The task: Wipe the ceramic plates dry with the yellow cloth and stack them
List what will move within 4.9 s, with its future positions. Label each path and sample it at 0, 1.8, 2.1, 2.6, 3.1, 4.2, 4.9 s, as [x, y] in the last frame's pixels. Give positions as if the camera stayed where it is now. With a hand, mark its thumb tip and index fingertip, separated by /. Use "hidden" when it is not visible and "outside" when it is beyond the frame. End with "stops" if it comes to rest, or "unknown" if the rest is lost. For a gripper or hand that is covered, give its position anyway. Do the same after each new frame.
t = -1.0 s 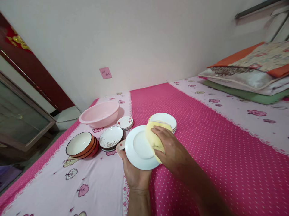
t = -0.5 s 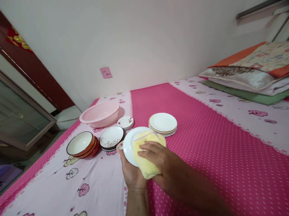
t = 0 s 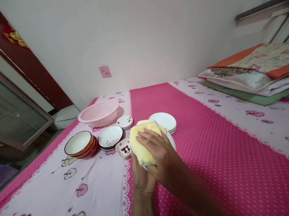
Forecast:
white ceramic plate with floral pattern and dark rim: [157, 148] hidden [148, 147] [135, 143] [147, 138] [143, 145] [147, 144]
yellow cloth: [145, 142] [144, 141] [155, 135] [161, 143] [168, 137] [178, 127] [139, 145]
right hand: [150, 159]/[136, 139] [145, 159]/[133, 141] [157, 148]/[148, 129] [156, 135]/[152, 129] [158, 136]/[158, 128] [174, 125]/[177, 119] [142, 160]/[127, 154]

